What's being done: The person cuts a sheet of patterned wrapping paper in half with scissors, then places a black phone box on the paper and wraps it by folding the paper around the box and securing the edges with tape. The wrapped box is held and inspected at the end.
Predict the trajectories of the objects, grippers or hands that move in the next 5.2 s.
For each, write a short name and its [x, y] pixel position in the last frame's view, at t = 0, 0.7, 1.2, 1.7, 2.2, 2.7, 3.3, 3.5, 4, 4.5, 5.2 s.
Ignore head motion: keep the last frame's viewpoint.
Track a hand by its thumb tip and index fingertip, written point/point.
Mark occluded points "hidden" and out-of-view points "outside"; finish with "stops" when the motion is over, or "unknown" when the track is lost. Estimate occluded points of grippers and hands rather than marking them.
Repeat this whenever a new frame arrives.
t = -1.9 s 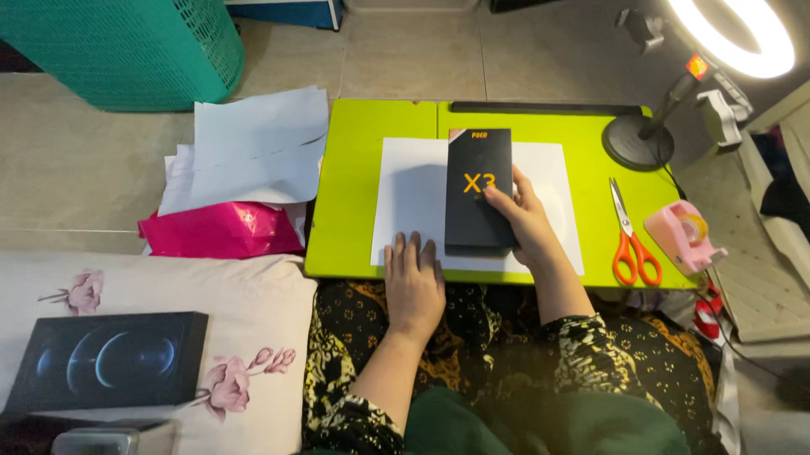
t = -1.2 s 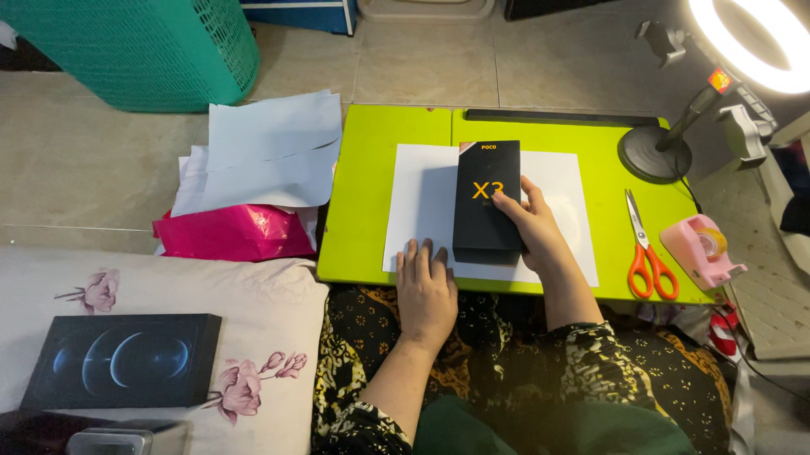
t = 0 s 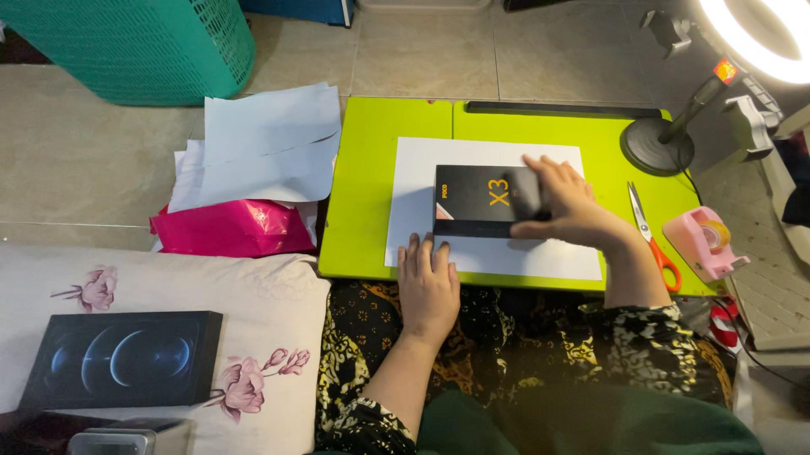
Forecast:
black POCO X3 phone box: [494, 198] [496, 203] [494, 202] [494, 198] [507, 182] [507, 178] [514, 178] stops
patterned wrapping paper sheet with white back: [492, 207] [502, 220] [500, 218] [501, 213] [512, 201] stops
left hand: [453, 265]/[443, 243] [432, 230]/[417, 201] [432, 207]/[428, 177] [459, 227]/[447, 195] [461, 210]/[461, 183] [449, 231]/[468, 182] [457, 225]/[476, 183] [456, 227]/[475, 184] [453, 227]/[476, 184] [463, 212]/[476, 174] [503, 237]/[504, 195]
right hand: [527, 222]/[532, 160] [546, 276]/[553, 250] [555, 257]/[558, 240] [547, 245]/[544, 201] [560, 223]/[559, 191] [549, 232]/[535, 215] [554, 225]/[543, 211] [554, 225]/[543, 211] [554, 225]/[543, 212] [553, 224]/[558, 199] [528, 231]/[532, 202]

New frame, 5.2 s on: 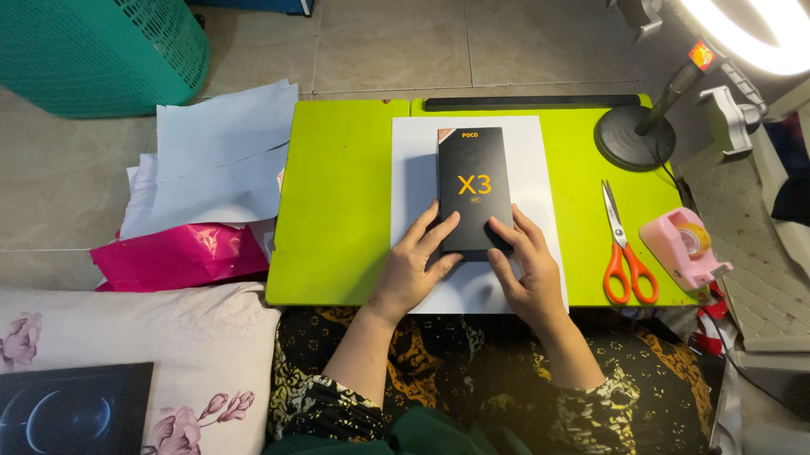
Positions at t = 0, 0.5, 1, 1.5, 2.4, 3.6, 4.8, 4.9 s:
left hand: [462, 261]/[459, 216] [461, 259]/[459, 214] [485, 320]/[479, 261] [476, 283]/[466, 290] [483, 255]/[473, 260] [477, 254]/[462, 259] [373, 204]/[363, 204] [387, 193]/[377, 197]
right hand: [489, 253]/[492, 221] [489, 251]/[491, 220] [493, 254]/[494, 224] [509, 258]/[493, 225] [496, 258]/[493, 225] [507, 252]/[506, 222] [511, 244]/[511, 227] [510, 244]/[511, 228]

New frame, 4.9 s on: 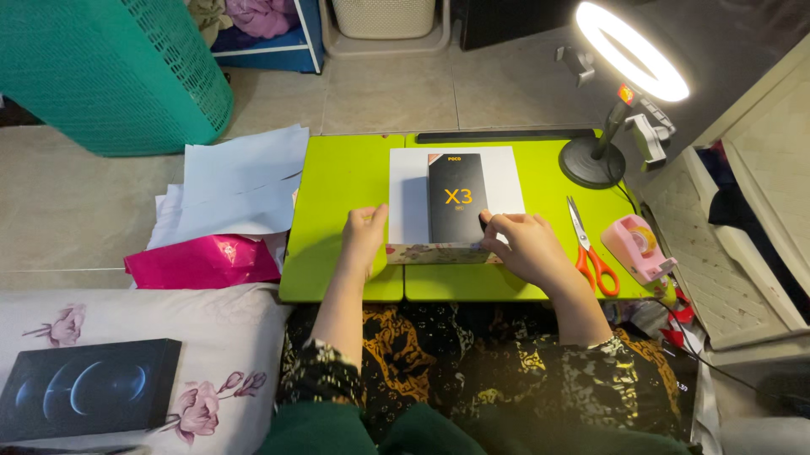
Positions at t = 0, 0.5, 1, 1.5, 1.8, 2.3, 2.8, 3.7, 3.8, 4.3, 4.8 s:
patterned wrapping paper sheet with white back: [457, 214] [458, 211] [460, 223] [461, 225] [465, 223] [464, 223] [469, 224] [470, 224] [470, 224] [462, 225] [462, 225]
left hand: [383, 206]/[374, 212] [402, 206]/[393, 228] [398, 222]/[379, 225] [397, 233]/[387, 258] [406, 222]/[398, 234] [410, 203]/[400, 214] [426, 196]/[416, 206] [430, 189]/[424, 203] [431, 189]/[424, 202] [457, 213]/[443, 204] [454, 234]/[428, 226]

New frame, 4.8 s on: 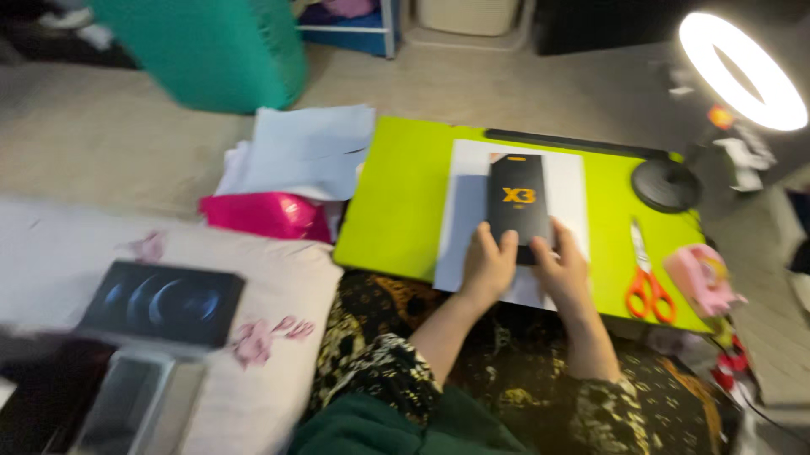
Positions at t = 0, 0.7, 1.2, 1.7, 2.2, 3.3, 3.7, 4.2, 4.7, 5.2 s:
black POCO X3 phone box: [518, 202] [326, 277] [145, 304] [185, 290] [161, 305] stops
black iPhone box with blue rings: [162, 305] [162, 305] [134, 325] [326, 273] [510, 224] [513, 205] [518, 212] [520, 203] [516, 202] [517, 208]
left hand: [512, 232]/[484, 221] [347, 318]/[304, 285] [200, 348]/[131, 344] [215, 306]/[178, 325] [278, 290]/[184, 338] [456, 295]/[461, 260] [461, 304]/[462, 261] [460, 304]/[461, 261] [468, 305]/[465, 264] [463, 282]/[454, 269]
right hand: [535, 242]/[550, 218] [393, 309]/[390, 269] [271, 319]/[271, 275] [337, 296]/[355, 259] [484, 252]/[530, 234] [473, 246]/[519, 230] [537, 263]/[548, 226] [564, 249]/[556, 213] [539, 231]/[550, 185] [558, 210]/[582, 189]

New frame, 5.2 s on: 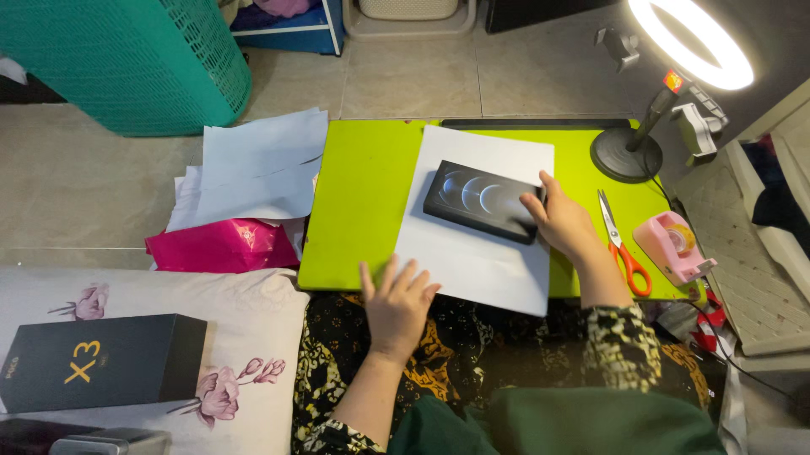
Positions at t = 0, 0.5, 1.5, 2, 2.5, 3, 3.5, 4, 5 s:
black iPhone box with blue rings: [482, 202] [471, 230] [479, 217] [474, 214] [477, 216] [479, 217] stops
patterned wrapping paper sheet with white back: [476, 217] [461, 239] [479, 224] stops
left hand: [436, 286]/[426, 273] [408, 296]/[371, 271] [437, 262]/[441, 233] [435, 260]/[438, 236] [436, 264]/[441, 236] [436, 262]/[442, 237] [436, 263]/[442, 237] [437, 261]/[442, 238] [405, 230]/[372, 225]
right hand: [524, 198]/[546, 173] [531, 238]/[536, 220] [479, 277]/[489, 225] [483, 273]/[484, 231] [488, 273]/[489, 234] [500, 275]/[499, 236] [500, 275]/[499, 237] [499, 273]/[499, 237] [493, 275]/[500, 240]

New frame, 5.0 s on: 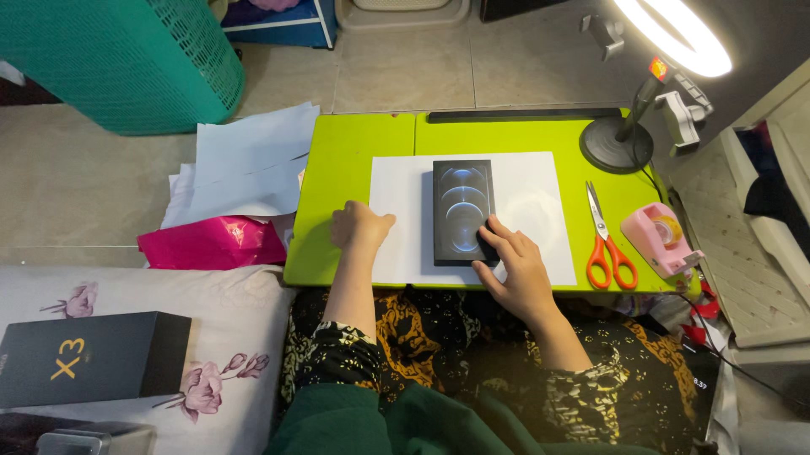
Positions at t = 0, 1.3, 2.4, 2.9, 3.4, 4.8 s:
patterned wrapping paper sheet with white back: [468, 217] [475, 217] [487, 214] [489, 215] [487, 211] [483, 209]
left hand: [392, 221]/[360, 218] [402, 191]/[410, 191] [444, 211]/[438, 185] [452, 224]/[442, 189] stops

